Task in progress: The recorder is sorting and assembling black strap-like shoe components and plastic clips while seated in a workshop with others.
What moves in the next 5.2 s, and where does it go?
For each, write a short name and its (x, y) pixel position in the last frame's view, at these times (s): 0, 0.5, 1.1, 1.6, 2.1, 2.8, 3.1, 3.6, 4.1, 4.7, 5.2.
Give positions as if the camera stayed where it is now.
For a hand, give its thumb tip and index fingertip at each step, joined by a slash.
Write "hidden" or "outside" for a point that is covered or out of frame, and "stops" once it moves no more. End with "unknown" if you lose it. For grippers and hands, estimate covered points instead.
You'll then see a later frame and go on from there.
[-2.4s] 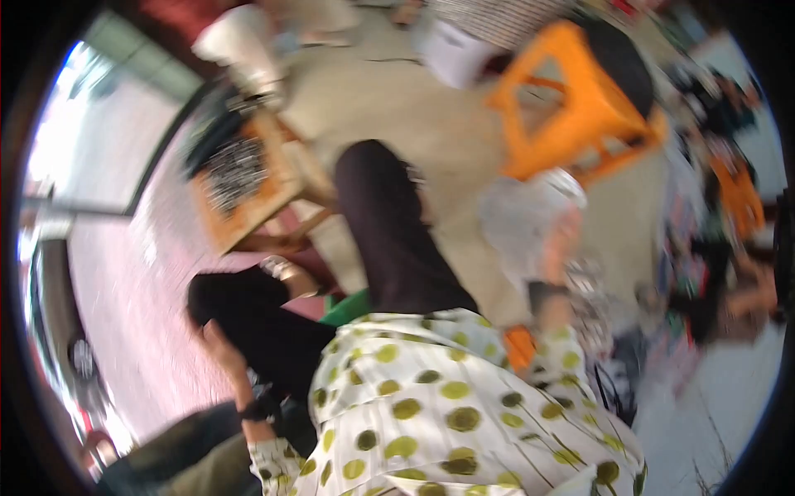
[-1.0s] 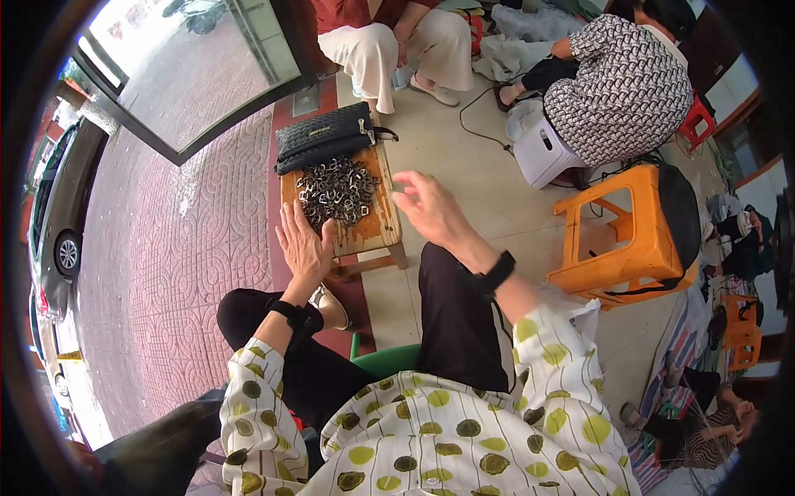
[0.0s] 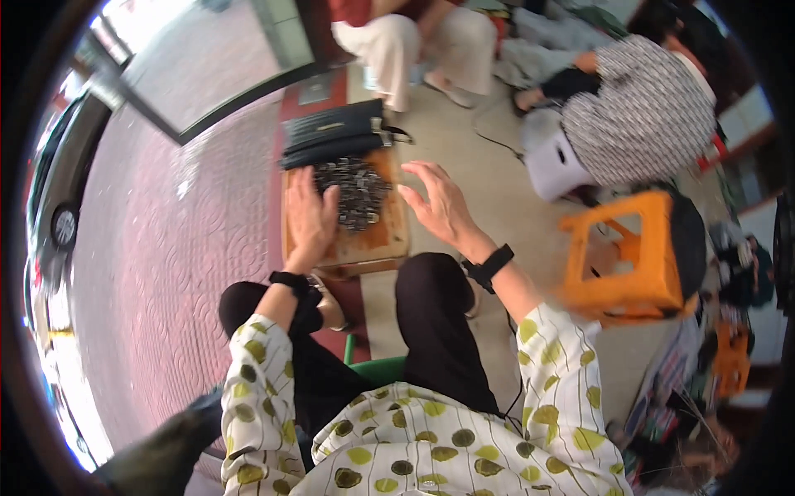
single black strap: hidden hidden hidden hidden hidden (337, 165) (338, 180) (333, 166) (338, 172) (345, 155) (372, 157)
pile of metal clips: (353, 192) (343, 200) (348, 198) (345, 199) (337, 199) stops
left hand: (330, 188)/(306, 167) (332, 184)/(310, 166) (334, 180)/(321, 164) (332, 180)/(322, 165) (307, 165)/(300, 134) (296, 142)/(298, 129) stops
right hand: (404, 188)/(410, 169) (348, 176)/(354, 156) (354, 161)/(358, 150) (351, 166)/(353, 154) (360, 149)/(352, 147) (327, 171)/(327, 156) (328, 185)/(327, 172) (343, 157)/(335, 153) (360, 161)/(351, 159) (363, 158)/(367, 157) (382, 153)/(372, 152)

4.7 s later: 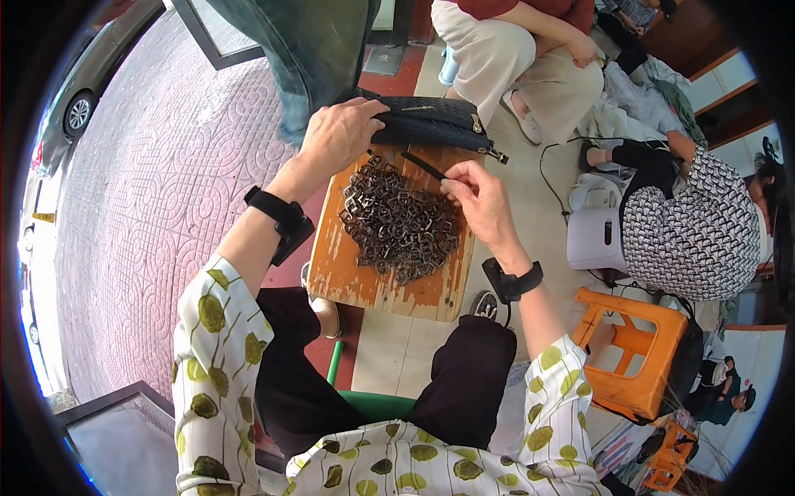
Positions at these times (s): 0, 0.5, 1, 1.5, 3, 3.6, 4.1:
single black strap: (427, 169) (459, 188) (457, 163) (461, 182) stops
left hand: (378, 121)/(383, 108) (376, 122)/(380, 106) (378, 118)/(383, 106) (379, 131)/(385, 117) (410, 482)/(411, 455) (391, 473)/(391, 442) (371, 421)/(371, 400)
right hand: (446, 182)/(450, 180) (472, 189)/(458, 178) (472, 178)/(467, 164) (382, 197)/(384, 168) (404, 435)/(393, 429) (456, 435)/(453, 424) (533, 417)/(547, 432)

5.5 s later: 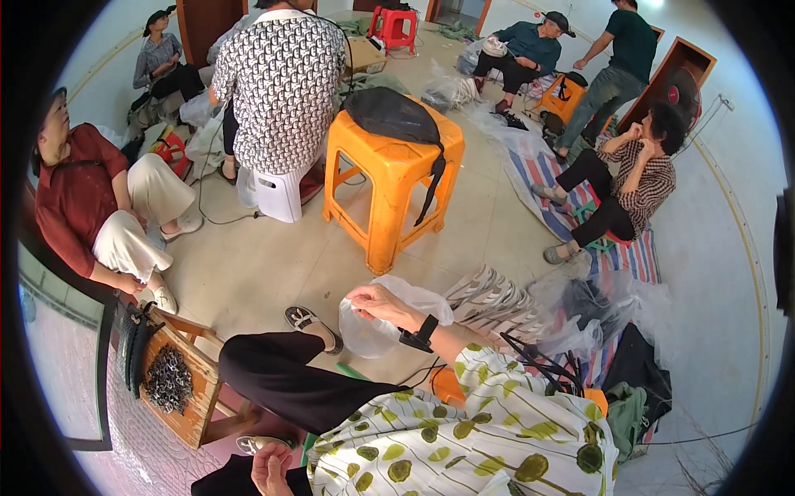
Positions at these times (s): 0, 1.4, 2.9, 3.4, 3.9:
left hand: (273, 457)/(277, 448) (296, 455)/(298, 442) (165, 412)/(147, 413) (164, 387)/(148, 391) (155, 389)/(145, 387)
right hand: (353, 302)/(349, 304) outside (179, 362)/(169, 350) (170, 356)/(165, 343) (165, 366)/(160, 353)

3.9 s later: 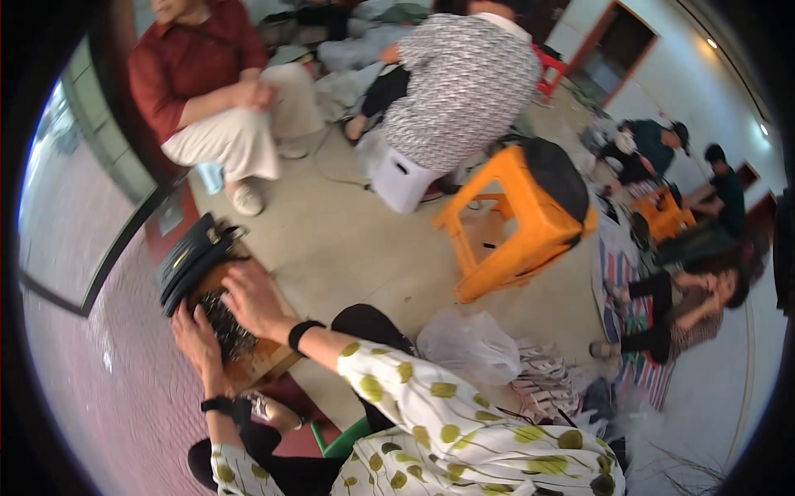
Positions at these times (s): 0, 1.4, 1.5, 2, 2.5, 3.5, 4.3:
pile of metal clips: (226, 322) (214, 317) (215, 317) (217, 317) (219, 320) (218, 316) (217, 308)
left hand: (196, 310)/(182, 301) (249, 344)/(218, 312) (247, 346)/(217, 314) (246, 344)/(215, 311) (246, 340)/(209, 313) (238, 331)/(203, 313) (239, 332)/(206, 308)
right hand: (227, 298)/(228, 281) (231, 324)/(224, 303) (229, 326)/(224, 307) (226, 319)/(229, 310) (221, 312)/(228, 307) (238, 304)/(240, 285) (230, 303)/(234, 282)

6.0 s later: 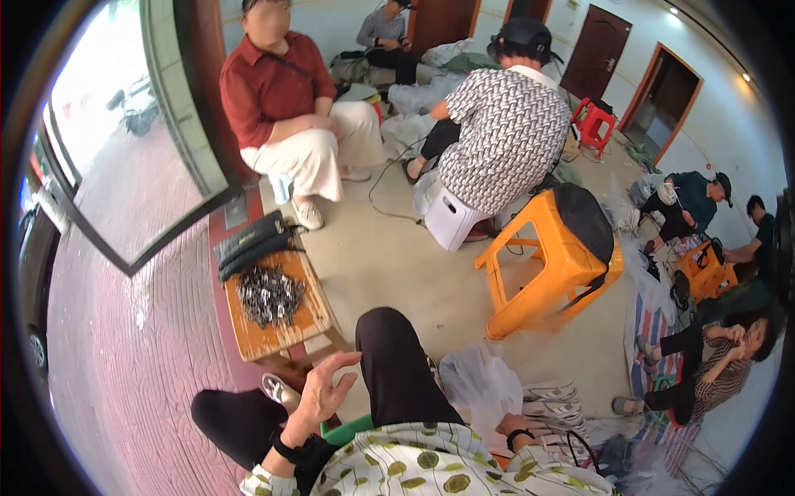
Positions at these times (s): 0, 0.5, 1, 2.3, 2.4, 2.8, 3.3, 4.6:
white plastic bag: (482, 391) (468, 371) (443, 333) (411, 315) (421, 318) (422, 317) (421, 324) (417, 317)
bundle of black straps: hidden hidden (446, 329) (446, 329) (423, 304) (420, 301) (422, 317) (474, 305)
left hand: (350, 374)/(353, 353) (427, 386)/(428, 356) (442, 337)/(445, 342) (414, 293)/(400, 287) (417, 300)/(406, 296) (411, 307)/(408, 304) (416, 333)/(411, 322) (434, 357)/(428, 347)
right hand: (495, 427)/(504, 424) (479, 321)/(475, 328) (441, 306)/(431, 309) (442, 326)/(447, 323) (430, 330)/(434, 322) (414, 330)/(422, 319) (403, 325)/(408, 316) (407, 358)/(406, 352)

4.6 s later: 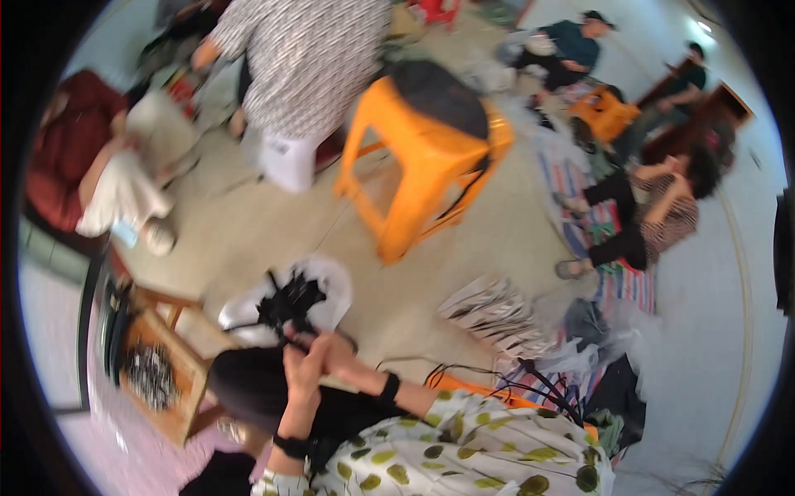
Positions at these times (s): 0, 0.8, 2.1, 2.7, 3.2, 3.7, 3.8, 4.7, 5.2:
bundle of black straps: (291, 308) (225, 450) (198, 494) outside hidden outside hidden outside (138, 489)
left hand: (325, 336)/(315, 325) (327, 339)/(325, 323) (302, 376)/(307, 367) (296, 394)/(298, 379) (281, 386)/(288, 378) (286, 388)/(292, 383) (276, 379)/(285, 376) (182, 318)/(190, 322) (164, 359)/(166, 350)
right hand: (304, 343)/(301, 335) (334, 267)/(317, 266) (307, 361)/(287, 356) (284, 370)/(287, 372) (278, 371)/(280, 370) (288, 376)/(292, 373) (279, 367)/(282, 361) (275, 424)/(258, 414) (288, 477)/(256, 448)

